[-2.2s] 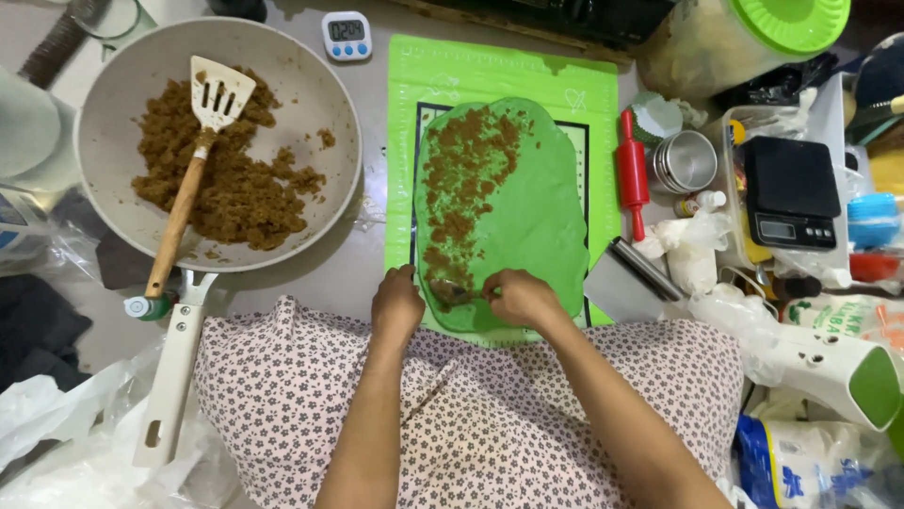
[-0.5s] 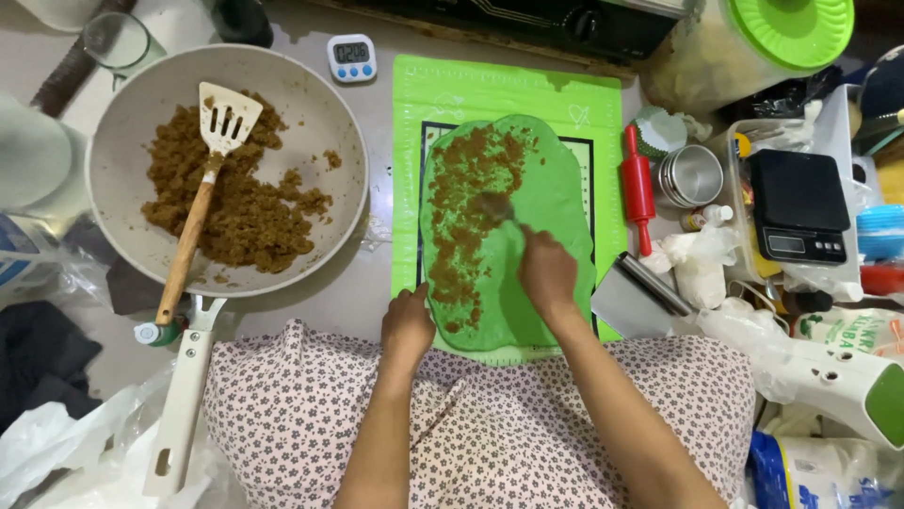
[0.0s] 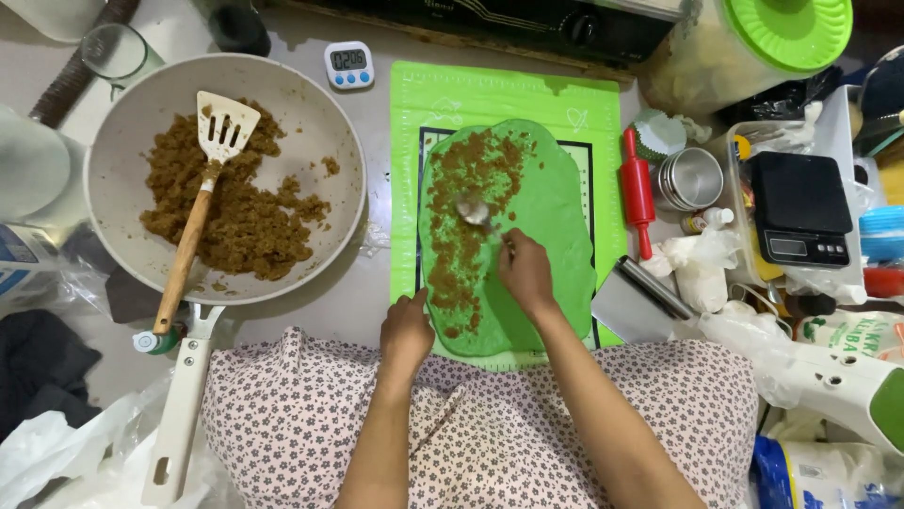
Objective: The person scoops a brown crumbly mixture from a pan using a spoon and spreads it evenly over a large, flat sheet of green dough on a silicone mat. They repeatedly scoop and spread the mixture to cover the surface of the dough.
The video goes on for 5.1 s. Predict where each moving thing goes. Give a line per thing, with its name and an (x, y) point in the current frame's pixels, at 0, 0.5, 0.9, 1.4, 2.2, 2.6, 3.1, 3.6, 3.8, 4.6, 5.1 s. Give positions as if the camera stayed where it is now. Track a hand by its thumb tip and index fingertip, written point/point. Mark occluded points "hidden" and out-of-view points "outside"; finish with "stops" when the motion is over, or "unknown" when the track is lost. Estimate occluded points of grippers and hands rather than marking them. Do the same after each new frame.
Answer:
metal spoon: (490, 226) (456, 283) (457, 224) (479, 308) (512, 203) (501, 194) (529, 165) (540, 152) (502, 157) (563, 176) (544, 200)
left hand: (421, 320)/(423, 295) (422, 319)/(423, 294) (425, 319)/(422, 294) (424, 323)/(422, 296) (425, 322)/(422, 296) (428, 321)/(423, 295) (432, 308)/(415, 277) (443, 314)/(417, 271) (447, 312)/(417, 270) (450, 309)/(417, 275) (451, 310)/(422, 278)
right hand: (501, 252)/(498, 245) (480, 312)/(477, 305) (474, 246)/(468, 245) (515, 325)/(506, 321) (530, 237)/(526, 224) (518, 227)/(515, 217) (551, 195)/(544, 185) (547, 183)/(549, 180) (527, 193)/(520, 168) (577, 209)/(573, 202) (571, 229)/(561, 217)

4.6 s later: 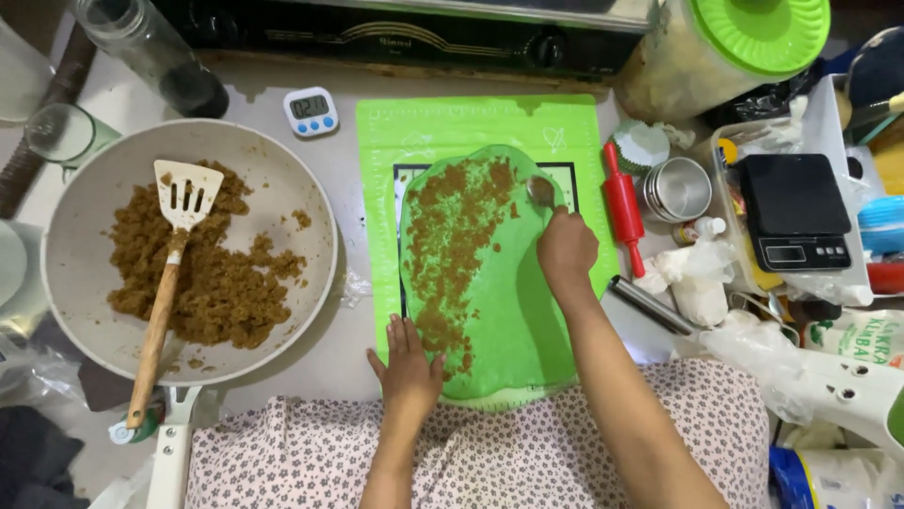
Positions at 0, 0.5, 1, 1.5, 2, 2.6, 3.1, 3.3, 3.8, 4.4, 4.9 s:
metal spoon: (547, 199) (529, 226) (508, 261) (507, 221) (467, 241) (282, 244) (259, 284) (283, 279) (504, 325) (511, 349) (494, 352)
left hand: (442, 353)/(404, 320) (442, 354)/(410, 321) (441, 356)/(411, 322) (440, 358)/(410, 323) (406, 337)/(361, 318) (327, 355)/(265, 369) (332, 356)/(259, 369) (351, 350)/(294, 355) (396, 340)/(359, 323) (476, 436)/(435, 396) (445, 402)/(404, 375)
right hand: (564, 233)/(560, 225) (560, 253)/(549, 241) (536, 280)/(525, 270) (524, 250)/(521, 237) (492, 267)/(487, 251) (320, 266)/(313, 252) (278, 290)/(270, 286) (308, 278)/(296, 271) (529, 342)/(520, 330) (559, 384)/(540, 365) (525, 383)/(507, 366)

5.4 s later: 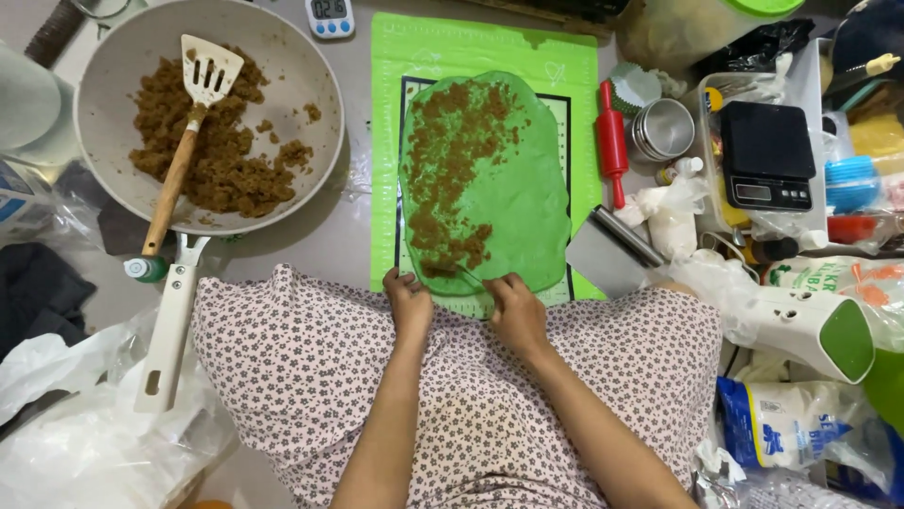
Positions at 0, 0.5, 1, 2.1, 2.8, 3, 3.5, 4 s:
metal spoon: (463, 271) (475, 275) (474, 283) (487, 256) (509, 245) (473, 262) (485, 248) (498, 245)
left hand: (427, 293)/(396, 270) (438, 296)/(395, 271) (438, 301)/(392, 265) stops
right hand: (498, 296)/(483, 288) (508, 296)/(494, 288) (504, 302)/(490, 293) (506, 275)/(504, 272) (521, 290)/(518, 262) (491, 302)/(471, 266) (501, 282)/(490, 261) (511, 283)/(499, 263)

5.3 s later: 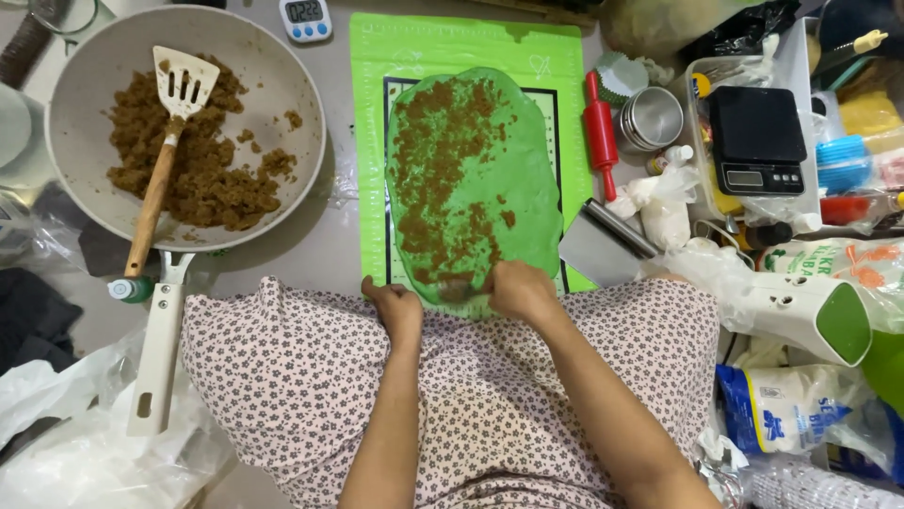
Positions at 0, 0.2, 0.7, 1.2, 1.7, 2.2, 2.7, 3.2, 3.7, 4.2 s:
metal spoon: (470, 290) (445, 276) (450, 279) (495, 281) (518, 260) (497, 269) (485, 259) (522, 279) (546, 258) (546, 262)
left hand: (399, 293)/(367, 277) (400, 294)/(368, 277) (408, 299)/(369, 279) (434, 298)/(378, 269) (435, 301)/(382, 266) (432, 303)/(384, 267) (431, 304)/(384, 267) (467, 290)/(391, 264) (461, 299)/(392, 267) (518, 333)/(509, 291)
right hand: (498, 305)/(493, 303) (472, 305)/(461, 293) (489, 278)/(472, 275) (530, 299)/(517, 286) (543, 287)/(535, 275) (524, 297)/(517, 283) (506, 296)/(496, 276) (552, 298)/(534, 287) (570, 292)/(558, 274) (570, 297)/(556, 280)

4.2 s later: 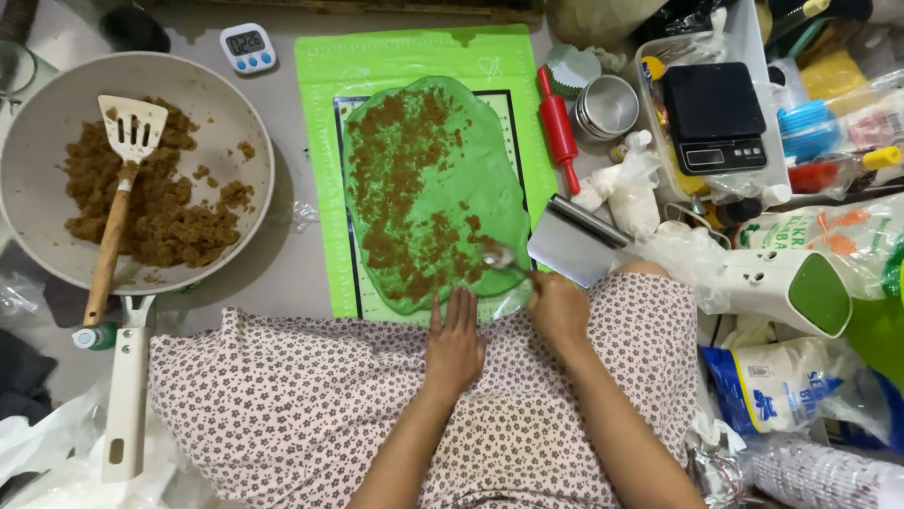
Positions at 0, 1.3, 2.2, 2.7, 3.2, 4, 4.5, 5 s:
metal spoon: (510, 263) (475, 257) (528, 292) (305, 216) (244, 188) (224, 205) (479, 186) (488, 176)
left hand: (486, 338)/(473, 297) (481, 352)/(470, 302) (466, 353)/(456, 320) (261, 271)/(188, 292) (228, 252)/(191, 285) (303, 253)/(289, 256) (402, 276)/(389, 263) (388, 255)/(385, 234)
right hand: (536, 296)/(522, 280) (500, 282)/(491, 278) (553, 304)/(548, 300) (349, 236)/(338, 226) (269, 201)/(277, 200) (253, 206)/(242, 202) (501, 207)/(499, 200) (512, 200)/(508, 194)

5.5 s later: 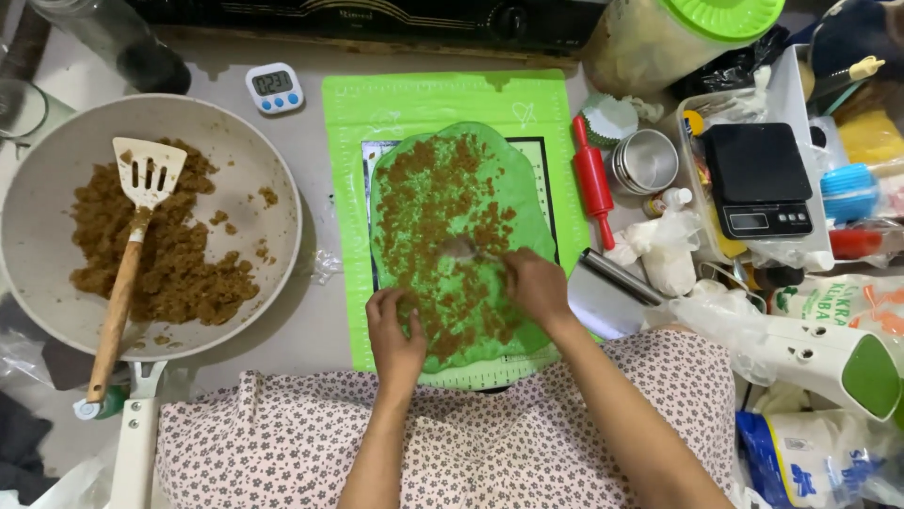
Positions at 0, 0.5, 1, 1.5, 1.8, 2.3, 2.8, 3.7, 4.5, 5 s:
metal spoon: (476, 252) (486, 267) (501, 257) (499, 257) (524, 256) (511, 216) (505, 223) (485, 162) (487, 172) (517, 162)
right hand: (506, 273)/(500, 269) (514, 287)/(507, 283) (527, 275)/(518, 272) (523, 289)/(517, 279) (544, 296)/(544, 288) (538, 243)/(536, 238) (530, 242)/(526, 238) (513, 190)/(502, 171) (513, 204)/(507, 202) (541, 194)/(528, 193)

